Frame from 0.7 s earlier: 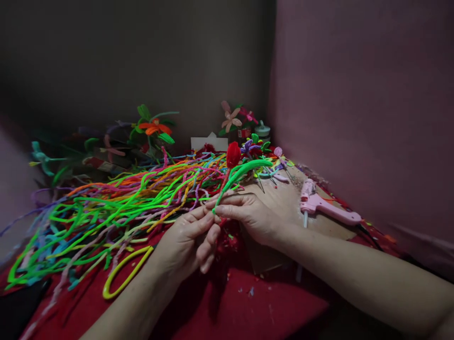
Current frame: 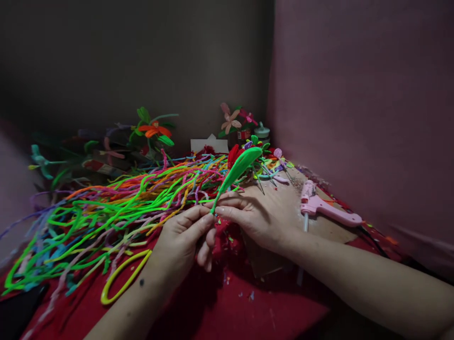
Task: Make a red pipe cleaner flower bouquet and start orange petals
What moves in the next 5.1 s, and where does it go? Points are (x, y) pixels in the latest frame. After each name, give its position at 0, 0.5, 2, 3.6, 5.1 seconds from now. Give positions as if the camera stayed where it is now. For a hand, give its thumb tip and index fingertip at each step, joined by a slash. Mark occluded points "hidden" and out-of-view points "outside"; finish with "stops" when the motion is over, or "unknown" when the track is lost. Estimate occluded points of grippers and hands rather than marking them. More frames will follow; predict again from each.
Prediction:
red pipe cleaner tulip with green leaf: (233, 159) (240, 157) (193, 180) (195, 186) (215, 193)
yellow and white tape roll: hidden hidden hidden (224, 245) (243, 236)
left hand: (218, 216)/(217, 225) (216, 214)/(218, 225) (216, 222)/(215, 210) (209, 216)/(213, 220) (218, 223)/(222, 227)
right hand: (214, 207)/(213, 225) (215, 209)/(209, 216) (202, 243)/(205, 261) (209, 238)/(214, 257) (228, 231)/(224, 248)

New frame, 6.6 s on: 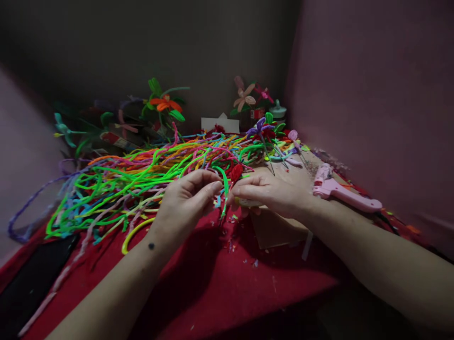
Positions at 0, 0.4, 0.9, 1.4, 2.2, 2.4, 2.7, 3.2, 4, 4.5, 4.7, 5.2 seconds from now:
red pipe cleaner tulip with green leaf: (235, 175) (236, 175) (231, 172) (233, 173) (238, 159) (253, 150) (236, 127) (212, 151) (223, 148) (250, 134) (243, 132) (207, 122)
yellow and white tape roll: (248, 201) (249, 200) (247, 194) (254, 200) (263, 206) (269, 204) stops
left hand: (223, 186)/(223, 188) (224, 201)/(234, 194) (232, 198)/(232, 208) (226, 194)/(221, 206) (233, 204)/(220, 218) (236, 206)/(229, 218) (229, 197)/(216, 197) (225, 197)/(220, 191) (200, 202)/(206, 189) (236, 195)/(231, 201) (239, 198)/(233, 212) (227, 188)/(225, 199)
right hand: (235, 195)/(230, 208) (235, 193)/(238, 208) (234, 194)/(227, 194) (249, 184)/(238, 188) (253, 204)/(248, 203) (241, 195)/(237, 197) (224, 184)/(225, 186) (215, 206)/(219, 212) (221, 202)/(220, 207) (231, 181)/(238, 184) (233, 178)/(231, 181) (272, 160)/(271, 158)

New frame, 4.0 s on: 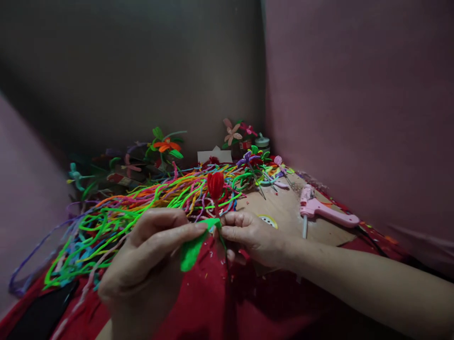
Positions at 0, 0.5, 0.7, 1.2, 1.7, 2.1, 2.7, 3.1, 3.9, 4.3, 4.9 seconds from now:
red pipe cleaner tulip with green leaf: (216, 187) (237, 172) (232, 170) (202, 165) (194, 163) (176, 161) (176, 169) (198, 167) (183, 164) (149, 158) (155, 161)
purple pipe cleaner flower with green leaf: (248, 159) (248, 159) (248, 159) (248, 159) (251, 143) (224, 156) (216, 175) (219, 184) (200, 178) (177, 172) (183, 173)
left hand: (199, 236)/(202, 226) (230, 224)/(227, 230) (233, 227)/(229, 240) (222, 218)/(222, 228) (220, 217)/(217, 230) (214, 214)/(213, 223) (216, 218)/(216, 228) (221, 223)/(217, 238) (224, 226)/(227, 232) (207, 215)/(207, 230) (208, 214)/(202, 239)
right hand: (217, 233)/(217, 237) (223, 214)/(231, 215) (226, 210)/(225, 212) (262, 185)/(262, 184) (266, 174)/(264, 177) (231, 201)/(237, 209) (222, 223)/(224, 230) (222, 227)/(219, 233) (213, 240)/(212, 248) (250, 196)/(245, 196) (262, 169)/(265, 168)

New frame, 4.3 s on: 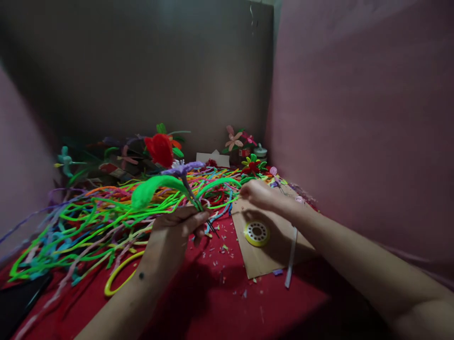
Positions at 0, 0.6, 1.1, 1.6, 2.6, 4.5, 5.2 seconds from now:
red pipe cleaner tulip with green leaf: (161, 153) (165, 157) (164, 161) (176, 162) (208, 163) (232, 158) (229, 158)
purple pipe cleaner flower with green leaf: (182, 170) (180, 172) (185, 173) hidden hidden (203, 184) (204, 185)
red pipe cleaner lily with green leaf: (252, 169) (249, 165) (274, 137) (218, 181) (211, 192) (240, 185) (244, 187)
left hand: (208, 215)/(207, 229) (208, 214)/(201, 237) (211, 212)/(208, 227) (219, 218)/(207, 234) (214, 226)/(219, 229) (230, 230)/(234, 231) (232, 232)/(232, 237)
right hand: (247, 202)/(241, 202) (259, 178)/(261, 177) (256, 176)/(253, 174) (213, 217)/(216, 221) (215, 221)/(211, 227) (222, 214)/(226, 230) (224, 221)/(219, 228)

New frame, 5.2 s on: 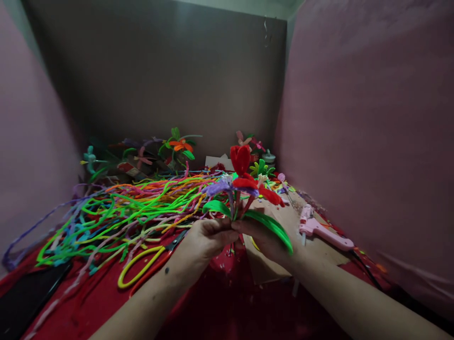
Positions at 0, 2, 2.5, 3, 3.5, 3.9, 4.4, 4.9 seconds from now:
red pipe cleaner tulip with green leaf: (240, 161) (198, 149) (183, 146) (188, 151) (198, 154) (214, 161) (227, 165) (230, 164)
purple pipe cleaner flower with green leaf: (220, 186) (196, 174) (182, 169) (186, 170) (195, 172) (210, 180) (221, 183) (222, 184)
red pipe cleaner lily with green leaf: (257, 190) (223, 168) (211, 163) (215, 166) (220, 169) (226, 177) (234, 184) (244, 183)
yellow and white tape roll: (255, 243) (256, 224) (233, 216) (236, 219) hidden hidden hidden hidden
left hand: (241, 234)/(241, 239) (222, 217)/(221, 223) (213, 208)/(217, 204) (216, 210)/(220, 209) (218, 212)/(222, 217) (225, 219)/(226, 220) (233, 225)/(233, 225) (234, 228)/(236, 234)
right hand: (233, 223)/(228, 230) (257, 234)/(247, 209) (231, 224)/(222, 212) (237, 225)/(219, 218) (235, 221)/(228, 229) (229, 215)/(224, 221) (223, 216)/(226, 227) (227, 218)/(222, 220)

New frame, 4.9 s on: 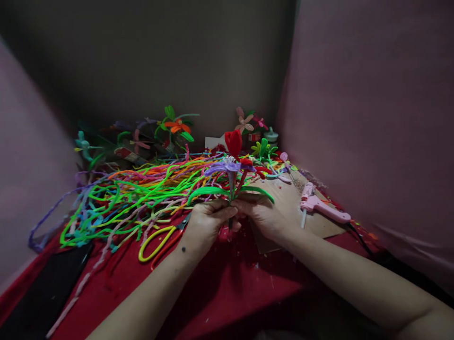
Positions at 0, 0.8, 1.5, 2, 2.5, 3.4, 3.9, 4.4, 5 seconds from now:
red pipe cleaner tulip with green leaf: (233, 145) (244, 142) (261, 148) (276, 148) (274, 137) (267, 139) (261, 132) (258, 135) (256, 140)
purple pipe cleaner flower with green leaf: (226, 167) (232, 162) (246, 162) (247, 164) (244, 165) hidden hidden (263, 172) (257, 171)
red pipe cleaner lily with green leaf: (248, 165) (260, 166) (265, 170) (267, 173) (265, 173) (248, 166) (241, 158) (238, 154) (239, 158)
left hand: (240, 208)/(241, 214) (240, 210)/(232, 201) (232, 206)/(237, 198) (237, 205)/(237, 204) unknown
right hand: (233, 200)/(228, 202) (237, 197)/(231, 198) (241, 195)/(235, 195) (237, 197)/(232, 200) (243, 207)/(235, 202) (236, 199)/(233, 204) (238, 198)/(232, 200) (249, 194)/(242, 198) (242, 201)/(240, 197)

